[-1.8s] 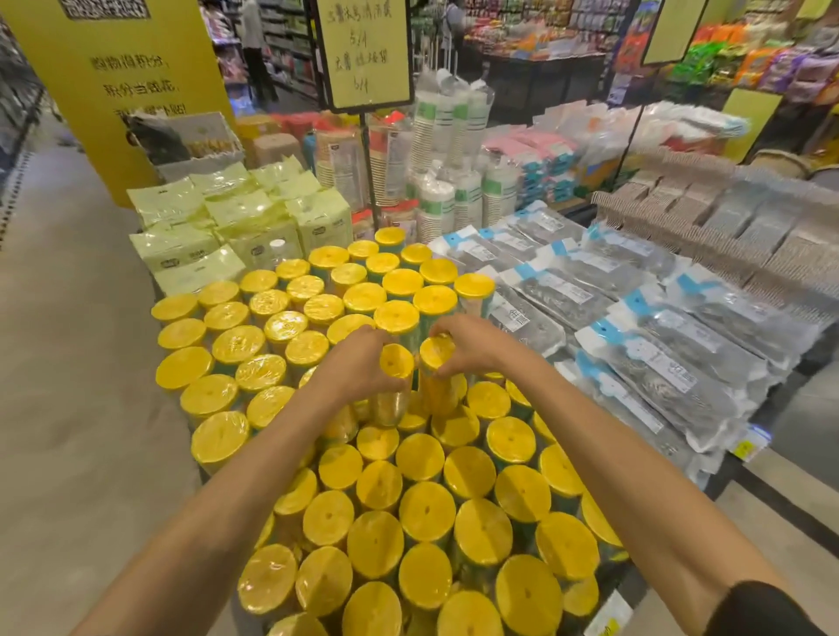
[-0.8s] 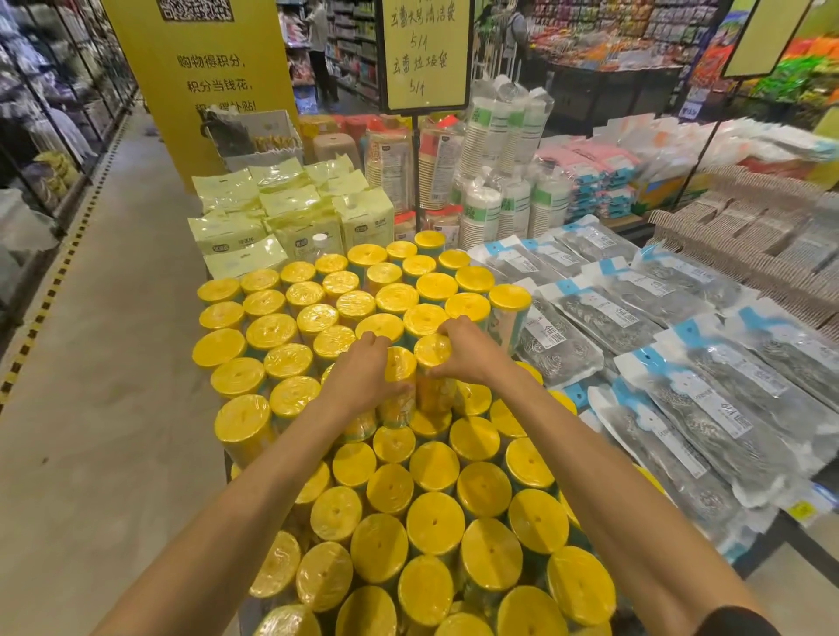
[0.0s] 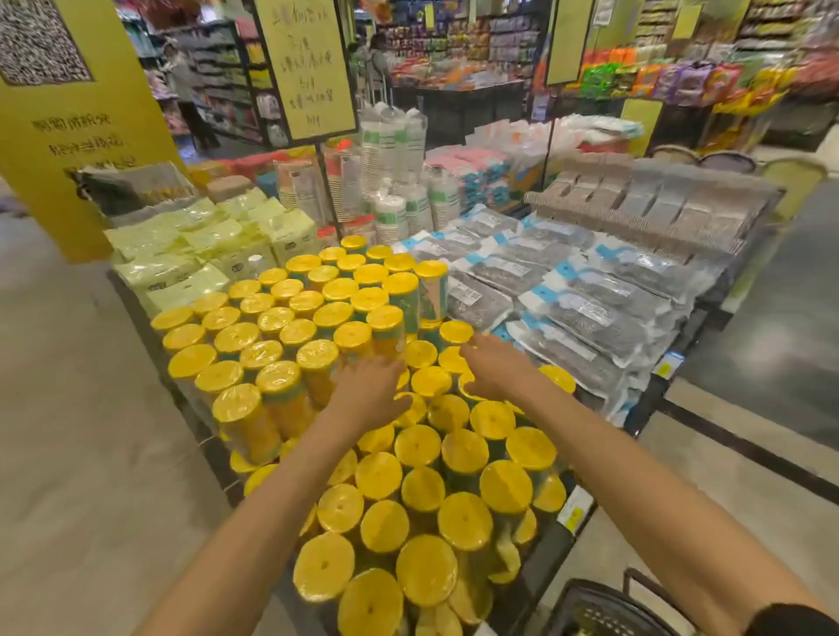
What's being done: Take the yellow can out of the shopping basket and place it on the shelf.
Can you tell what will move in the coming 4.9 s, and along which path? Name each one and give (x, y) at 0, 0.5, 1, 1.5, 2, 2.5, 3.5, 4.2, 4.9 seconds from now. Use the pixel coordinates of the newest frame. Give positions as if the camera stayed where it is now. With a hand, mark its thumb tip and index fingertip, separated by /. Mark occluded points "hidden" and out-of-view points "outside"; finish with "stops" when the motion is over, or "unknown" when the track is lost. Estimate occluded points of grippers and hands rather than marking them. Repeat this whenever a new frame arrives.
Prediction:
left hand: (411, 396)/(401, 367) (464, 549)/(459, 497) outside outside outside outside outside outside outside
right hand: (464, 384)/(466, 352) (539, 546)/(556, 499) outside outside outside outside outside outside outside

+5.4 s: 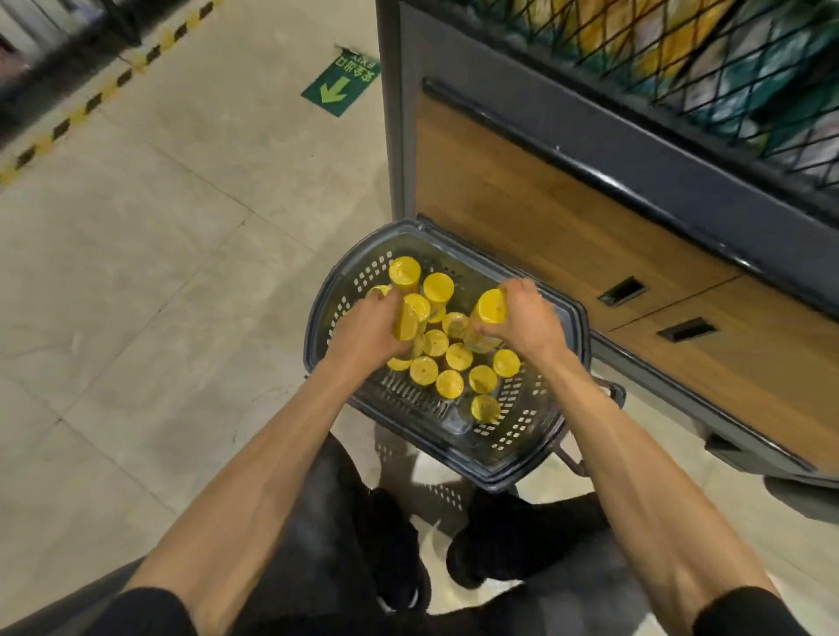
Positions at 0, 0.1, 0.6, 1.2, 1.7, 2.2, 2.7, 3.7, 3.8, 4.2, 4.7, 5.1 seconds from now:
yellow-lidded orange can: (408, 325) (404, 319) (484, 259) hidden hidden hidden outside outside outside outside outside outside
yellow-lidded orange can: (488, 319) (497, 316) (762, 252) hidden hidden hidden hidden outside outside outside outside hidden
left hand: (417, 348)/(399, 306) (422, 340)/(399, 291) (571, 294)/(452, 136) unknown
right hand: (473, 325)/(503, 293) (482, 324)/(514, 287) (770, 263)/(785, 148) unknown

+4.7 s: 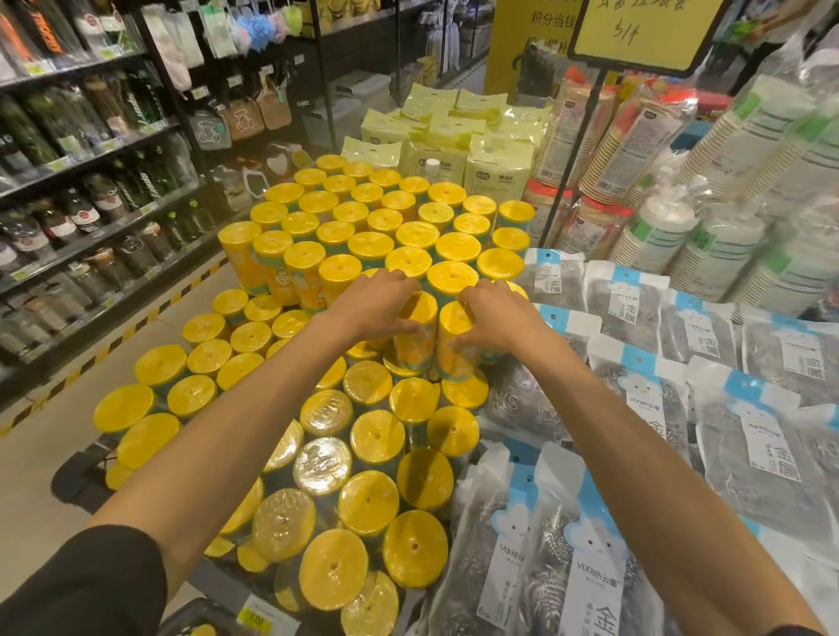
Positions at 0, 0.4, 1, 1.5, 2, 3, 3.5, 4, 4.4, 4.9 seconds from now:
left hand: (423, 327)/(419, 285) (340, 346)/(331, 313) (76, 532)/(68, 506) outside outside outside outside outside outside outside
right hand: (451, 342)/(464, 304) (395, 344)/(406, 308) (160, 484)/(161, 438) outside outside outside outside outside outside outside

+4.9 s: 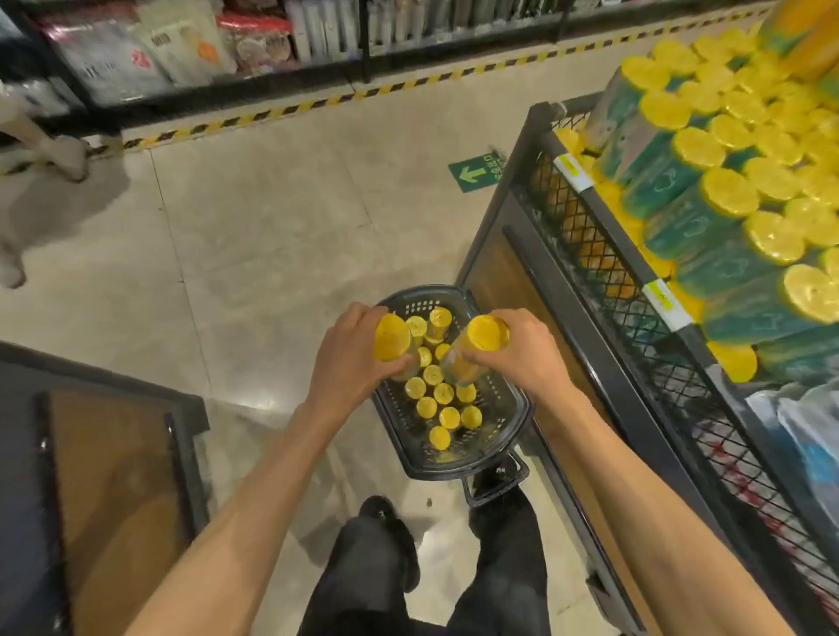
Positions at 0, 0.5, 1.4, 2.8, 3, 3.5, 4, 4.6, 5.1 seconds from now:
yellow-lidded orange can: (397, 346) (347, 277) (361, 64) outside outside outside (788, 13) (791, 5) (790, 3)
yellow-lidded orange can: (475, 348) (472, 295) (448, 123) outside outside (814, 18) (817, 35) (823, 32) (827, 31)
left hand: (414, 359)/(390, 312) (364, 294)/(329, 223) (363, 49)/(369, 3) outside outside outside outside outside outside
right hand: (464, 355)/(485, 322) (455, 302)/(488, 252) (423, 98)/(478, 72) outside outside outside outside outside (836, 35)/outside

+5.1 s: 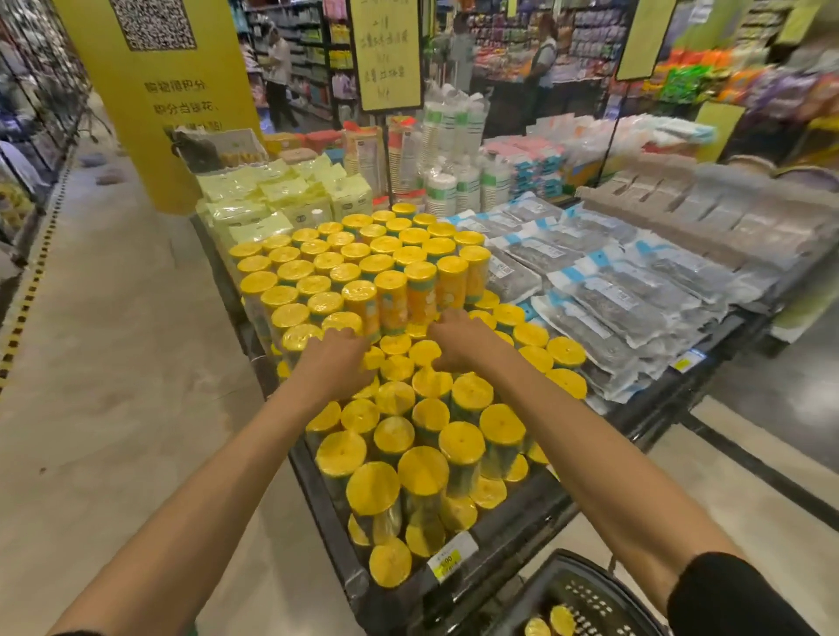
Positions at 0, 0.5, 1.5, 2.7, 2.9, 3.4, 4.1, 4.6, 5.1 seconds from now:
left hand: (373, 370)/(365, 345) (477, 459)/(479, 418) outside (719, 596)/(669, 569) (707, 626)/(661, 616) outside outside outside outside
right hand: (432, 361)/(433, 334) (554, 505)/(567, 467) outside (757, 539)/(720, 504) (728, 553)/(685, 524) outside/(630, 616) outside outside outside

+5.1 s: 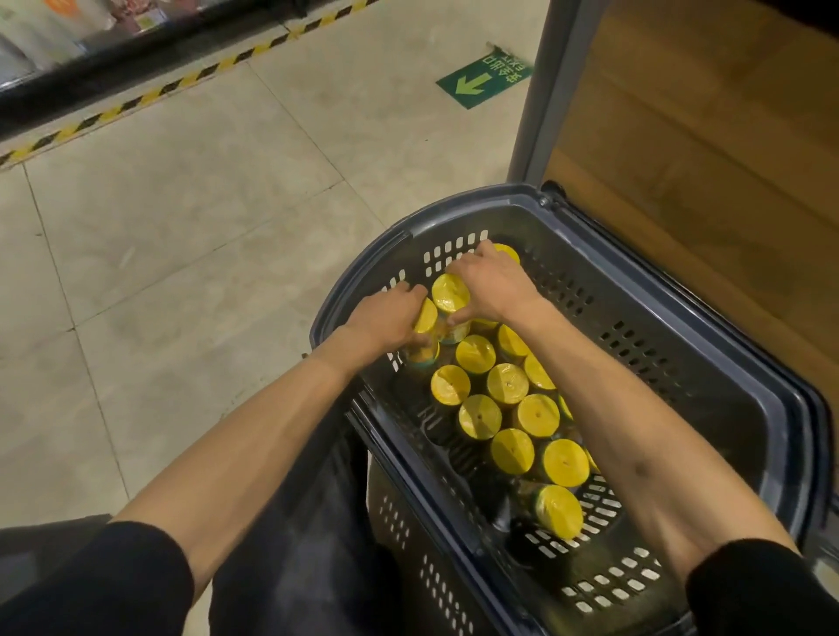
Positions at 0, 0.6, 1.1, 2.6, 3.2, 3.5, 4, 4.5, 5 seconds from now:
yellow-lidded orange can: (422, 327) (418, 307) hidden hidden hidden hidden hidden hidden hidden
yellow-lidded orange can: (451, 302) (520, 276) hidden hidden hidden hidden hidden hidden hidden
left hand: (432, 341)/(423, 297) (428, 319)/(405, 252) unknown
right hand: (446, 322)/(450, 270) (506, 300)/(532, 226) unknown

